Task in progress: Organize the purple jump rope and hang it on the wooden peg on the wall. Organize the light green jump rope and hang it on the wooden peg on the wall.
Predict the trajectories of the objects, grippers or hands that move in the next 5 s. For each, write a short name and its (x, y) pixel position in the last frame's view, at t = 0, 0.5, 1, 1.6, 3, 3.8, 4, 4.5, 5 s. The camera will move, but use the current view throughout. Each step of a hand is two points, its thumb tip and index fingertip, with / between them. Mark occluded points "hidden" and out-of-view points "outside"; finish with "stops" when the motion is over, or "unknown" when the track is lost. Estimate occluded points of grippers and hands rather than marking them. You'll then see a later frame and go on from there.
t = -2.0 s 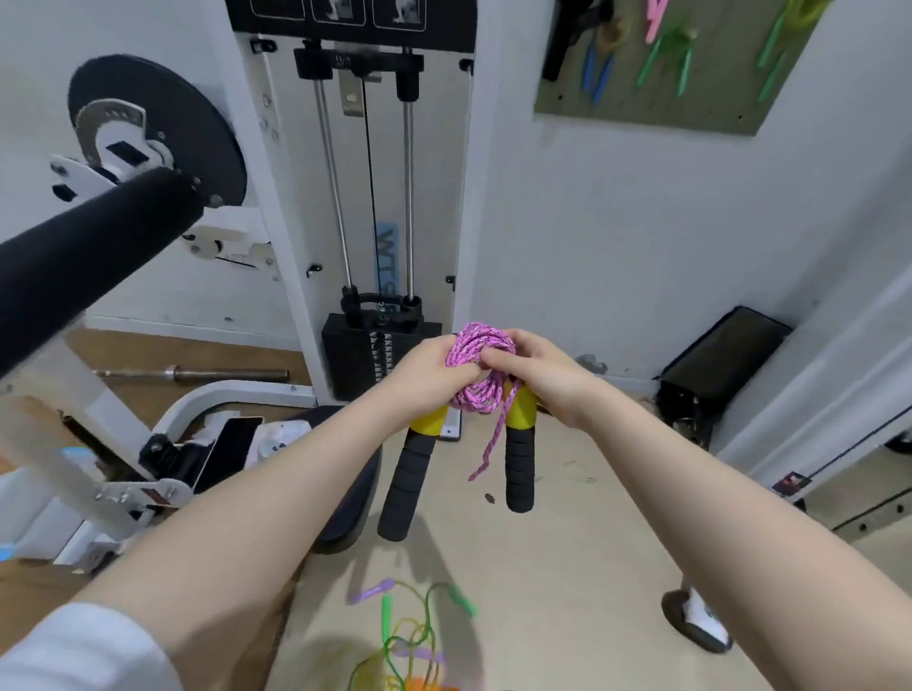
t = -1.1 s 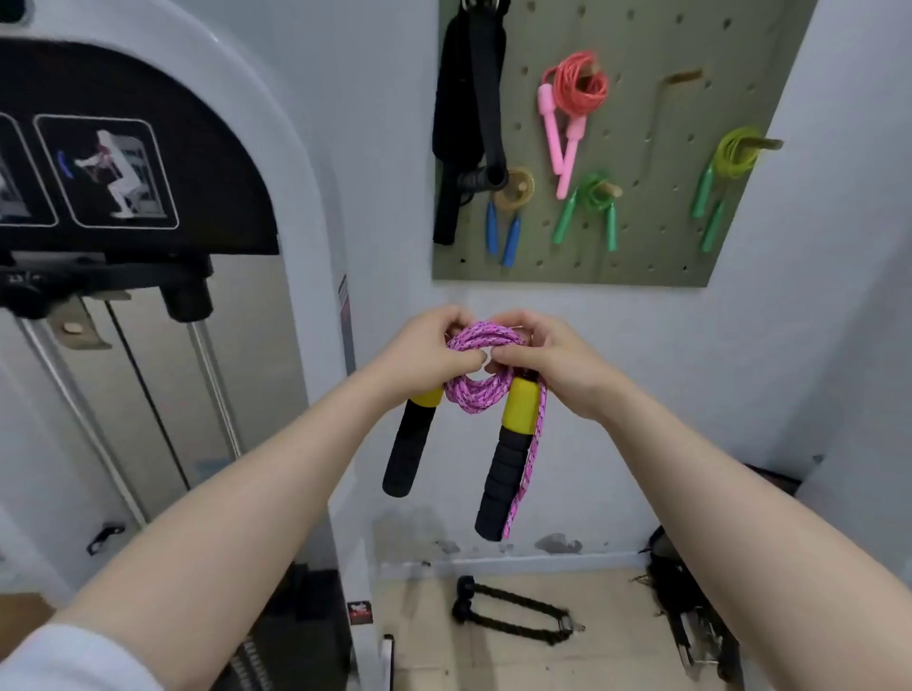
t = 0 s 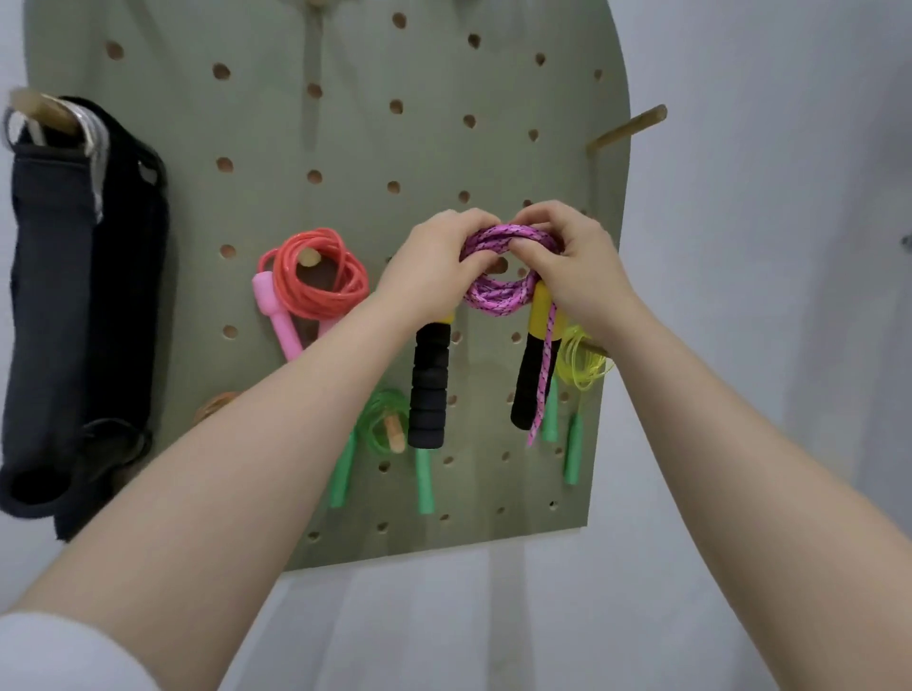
purple braided jump rope with black and yellow handles: (502, 274) (475, 282) (474, 286) (466, 303) hidden hidden hidden hidden hidden
left hand: (498, 250)/(512, 231) (449, 260)/(461, 227) (463, 290)/(438, 230) (261, 510)/(265, 520) unknown
right hand: (511, 238)/(507, 230) (484, 260)/(480, 239) (478, 295)/(502, 242) (277, 469)/(259, 483) unknown

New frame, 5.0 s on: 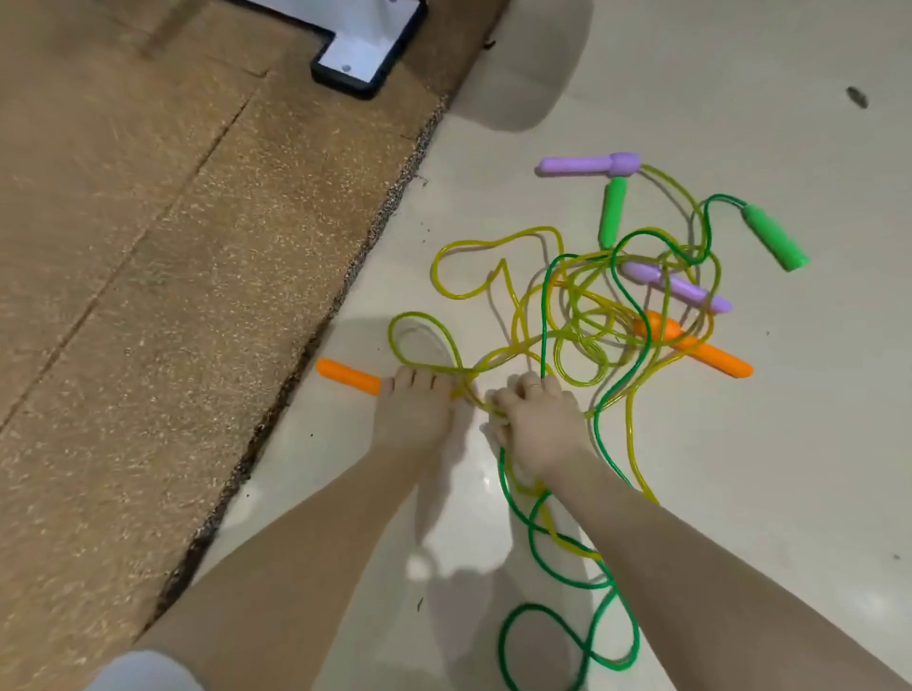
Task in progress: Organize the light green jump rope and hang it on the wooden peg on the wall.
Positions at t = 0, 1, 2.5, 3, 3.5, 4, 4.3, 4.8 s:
light green jump rope with lilac handles: (577, 321) (564, 341) (571, 388) (396, 346) (380, 324) (520, 363) (424, 337) (384, 374)
yellow jump rope with orange handles: (520, 335) (478, 382) (499, 415) stops
left hand: (444, 418)/(432, 430) (347, 405)/(283, 355) (495, 519)/(476, 553) (311, 296)/(364, 323) (179, 190)/(185, 179) (529, 508)/(545, 469) (397, 333)/(393, 368) (351, 268)/(338, 284)
right hand: (498, 417)/(498, 393) (553, 380)/(564, 382) (604, 291)/(614, 298) (466, 530)/(467, 487) (503, 470)/(487, 451) (487, 258)/(474, 242) (487, 269)/(428, 317) (282, 542)/(287, 465)

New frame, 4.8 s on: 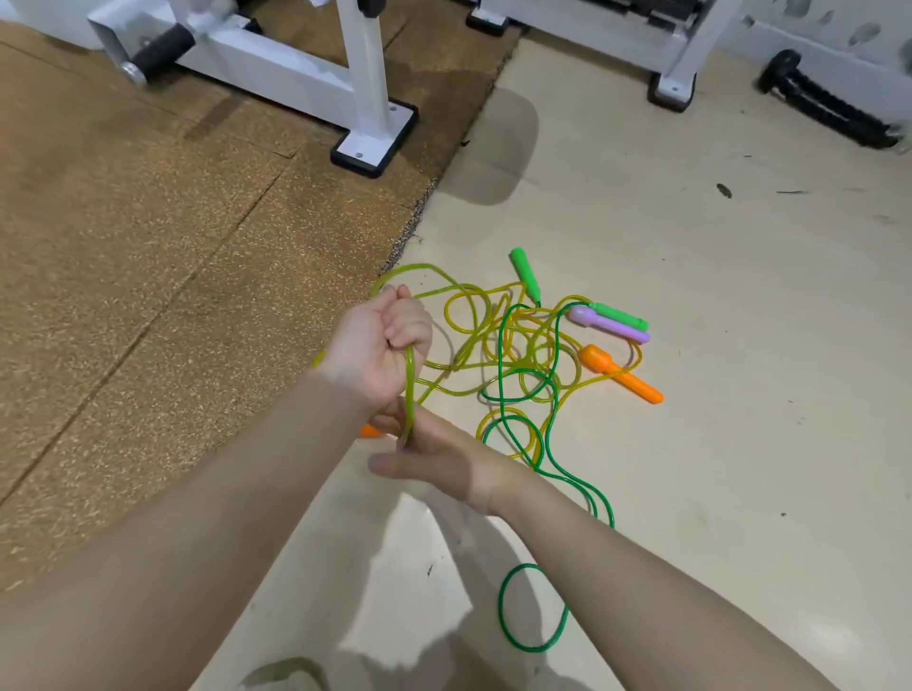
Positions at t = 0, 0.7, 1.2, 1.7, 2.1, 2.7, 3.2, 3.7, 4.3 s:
light green jump rope with lilac handles: (410, 370) (502, 366) (507, 377) (479, 350) (424, 400) (525, 354) (451, 404) (415, 364) (475, 403)
left hand: (405, 287)/(406, 293) (510, 334)/(528, 376) (564, 397)/(591, 407) (531, 327)/(564, 277) (413, 308)/(376, 286) (531, 276)/(550, 351) (484, 390)/(487, 396) (479, 266)/(485, 259) (540, 350)/(570, 456)
right hand: (362, 466)/(353, 424) (497, 316)/(503, 343) (500, 377)/(497, 371) (509, 400)/(506, 407) (449, 516)/(455, 517) (532, 337)/(541, 374) (460, 466)/(463, 463) (469, 427)/(471, 464) (529, 334)/(547, 344)

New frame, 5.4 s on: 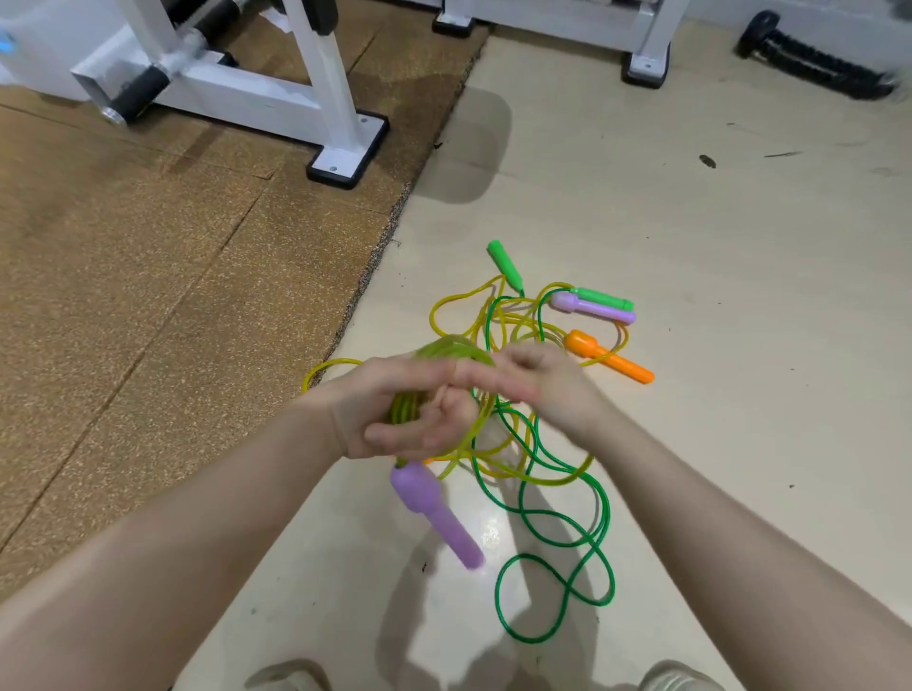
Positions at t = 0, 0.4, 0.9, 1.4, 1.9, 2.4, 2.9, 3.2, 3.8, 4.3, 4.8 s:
light green jump rope with lilac handles: (435, 382) (332, 378) (431, 369) (387, 408) (407, 373) (352, 349) (424, 369) (360, 370) (355, 417) (398, 362) (375, 349)
left hand: (461, 356)/(530, 398) (358, 320)/(334, 302) (456, 305)/(541, 346) (427, 390)/(447, 423) (441, 335)/(498, 343) (401, 334)/(407, 313) (447, 403)/(436, 417) (369, 312)/(410, 269) (404, 401)/(410, 379) (406, 280)/(470, 265) (441, 351)/(439, 338)
right hand: (472, 359)/(487, 385) (415, 539)/(407, 526) (471, 362)/(483, 390) (402, 463)/(401, 476) (467, 417)/(484, 451) (472, 384)/(482, 376) (553, 299)/(538, 341) (478, 416)/(495, 451) (500, 284)/(524, 352) (467, 423)/(497, 455) (452, 433)/(438, 428)

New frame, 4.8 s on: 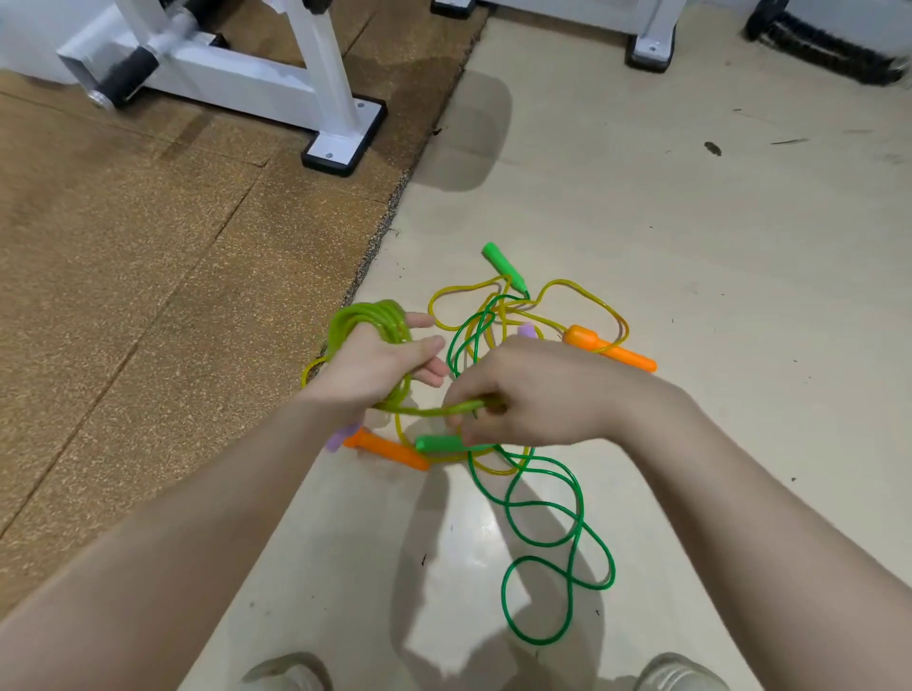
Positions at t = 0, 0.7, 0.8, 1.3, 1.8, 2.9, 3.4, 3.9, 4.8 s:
light green jump rope with lilac handles: (373, 342) (451, 396) (444, 390) (484, 333) (494, 339) (462, 371) (457, 345) (552, 334) hidden
left hand: (440, 343)/(439, 330) (453, 317)/(464, 405) (461, 319)/(466, 405) (414, 289)/(479, 345) (457, 284)/(481, 329) (463, 351)/(454, 356) (450, 320)/(448, 332) (576, 315)/(563, 315) unknown
right hand: (452, 428)/(438, 423) (503, 319)/(431, 334) (467, 361)/(433, 349) (507, 290)/(512, 315) (518, 297)/(520, 327) (512, 276)/(523, 266) (492, 281)/(487, 265) (554, 310)/(557, 252) unknown

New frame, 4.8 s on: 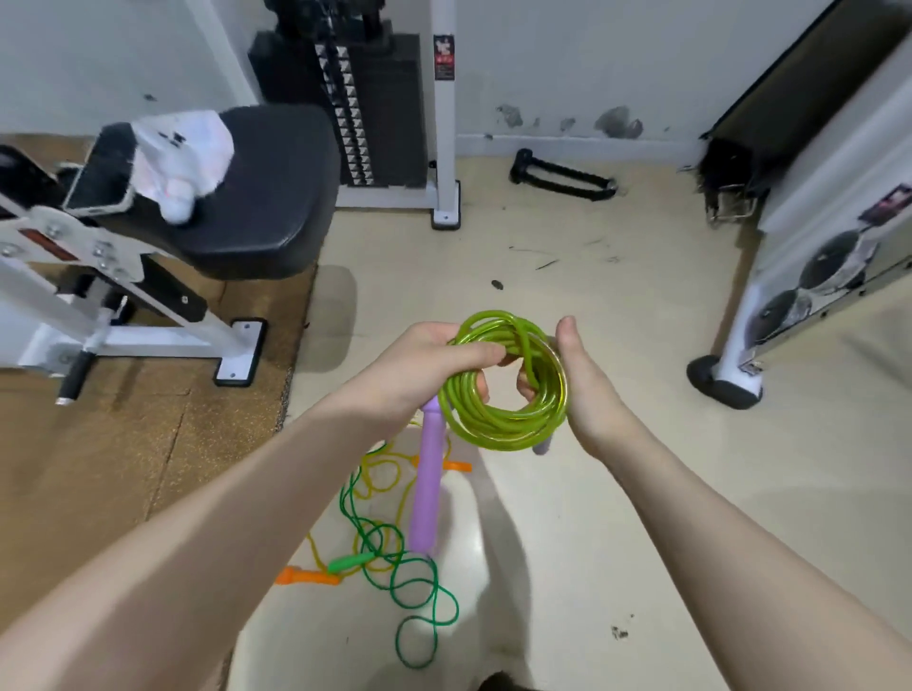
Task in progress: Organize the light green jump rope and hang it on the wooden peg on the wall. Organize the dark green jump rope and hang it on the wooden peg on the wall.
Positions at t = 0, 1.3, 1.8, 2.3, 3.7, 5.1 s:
light green jump rope with lilac handles: (503, 382) outside outside outside hidden hidden
left hand: (501, 355)/(512, 375) outside outside unknown
right hand: (555, 312)/(498, 372) outside outside unknown

